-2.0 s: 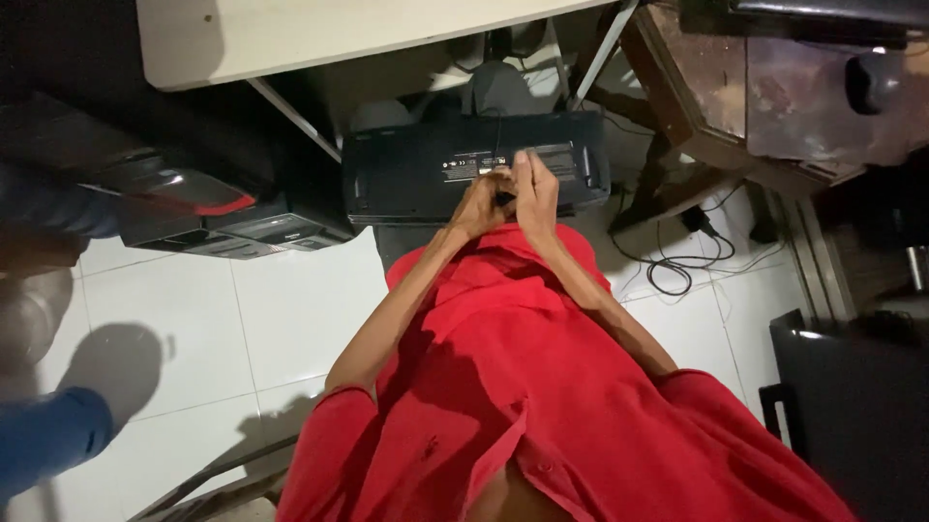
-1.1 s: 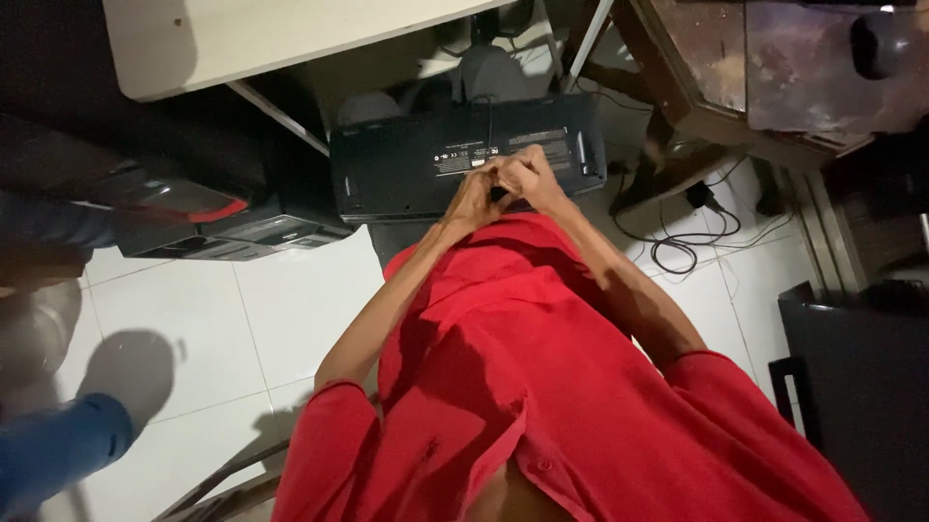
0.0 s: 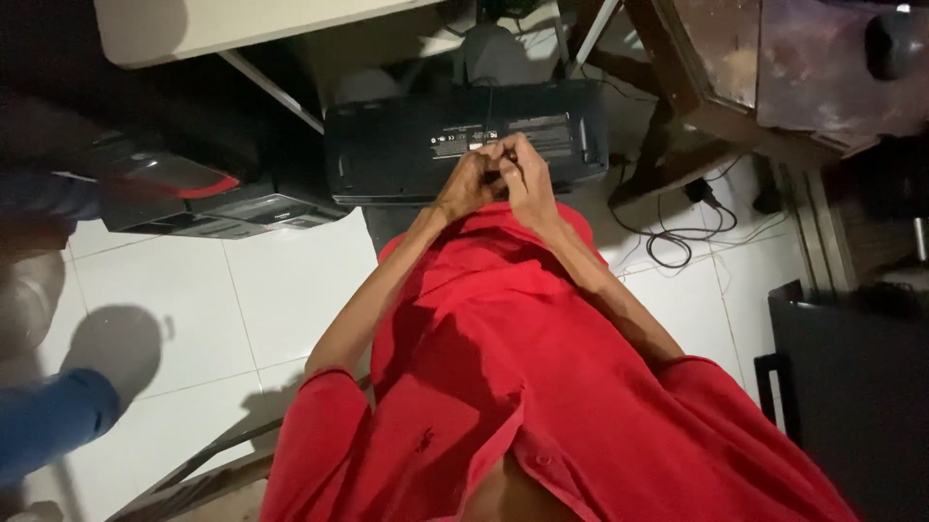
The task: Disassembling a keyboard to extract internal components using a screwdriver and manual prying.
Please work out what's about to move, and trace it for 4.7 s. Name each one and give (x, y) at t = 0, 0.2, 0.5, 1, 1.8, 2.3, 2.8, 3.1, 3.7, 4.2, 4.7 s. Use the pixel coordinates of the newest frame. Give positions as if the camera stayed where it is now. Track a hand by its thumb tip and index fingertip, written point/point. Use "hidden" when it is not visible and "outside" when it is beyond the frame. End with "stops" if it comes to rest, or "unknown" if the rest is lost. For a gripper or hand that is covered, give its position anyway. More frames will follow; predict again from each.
right hand: (504, 158)/(493, 160) (499, 156)/(495, 147) (509, 156)/(518, 143) (511, 166)/(502, 137) (509, 168)/(500, 140) (505, 162)/(510, 139) (505, 169)/(502, 149) (509, 167)/(502, 146) (506, 165)/(518, 151) (503, 168)/(518, 150) (508, 170)/(500, 144)

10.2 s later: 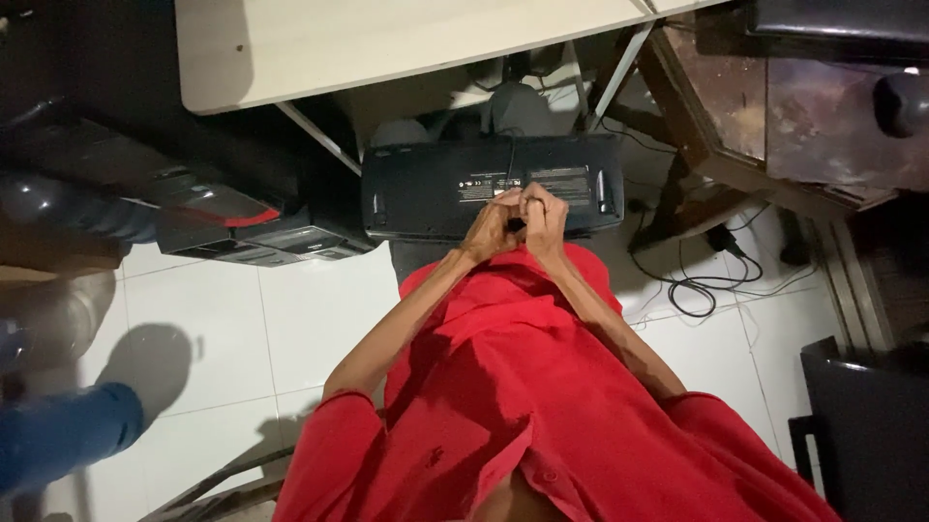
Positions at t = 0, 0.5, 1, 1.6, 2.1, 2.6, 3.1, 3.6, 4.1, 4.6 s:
small orange-handled screwdriver: hidden hidden hidden (523, 197) (526, 198) (525, 197) (524, 197) (525, 194) (526, 143) (504, 142)
small metal piece: hidden hidden hidden hidden hidden hidden hidden hidden (580, 141) (550, 167)
left hand: (525, 234)/(530, 223) (524, 228)/(526, 215) (525, 222)/(530, 214) (538, 224)/(539, 217) (531, 221)/(533, 215) (532, 225)/(537, 218) (533, 225)/(535, 218) (534, 212)/(538, 208) (522, 167)/(530, 154) (537, 152)/(536, 147)
right hand: (529, 201)/(520, 216) (519, 197)/(506, 205) (528, 196)/(520, 192) (525, 204)/(525, 190) (526, 205)/(532, 191) (525, 204)/(530, 189) (532, 208)/(527, 185) (537, 197)/(539, 167) (595, 145)/(597, 133) (560, 172)/(563, 164)

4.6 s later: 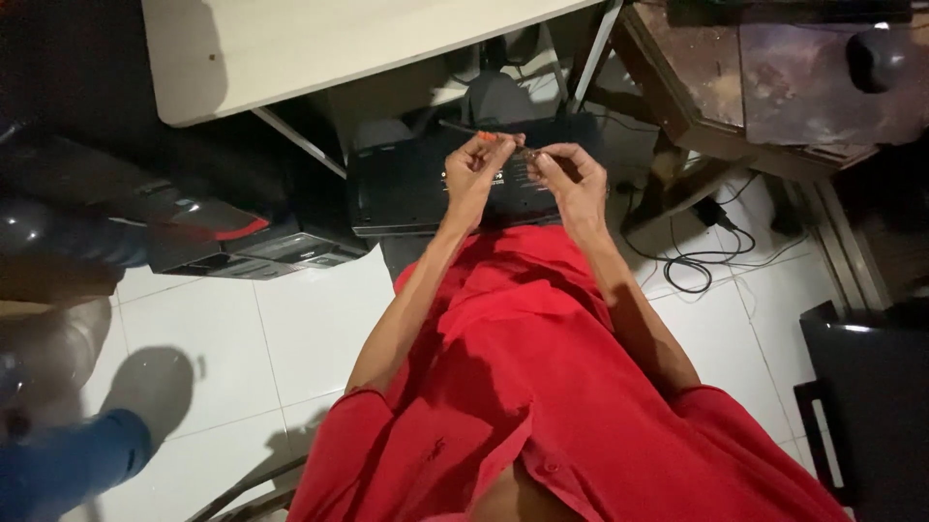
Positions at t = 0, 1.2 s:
small orange-handled screwdriver: (482, 135) (503, 140)
left hand: (516, 143)/(515, 138) (517, 148)/(527, 152)

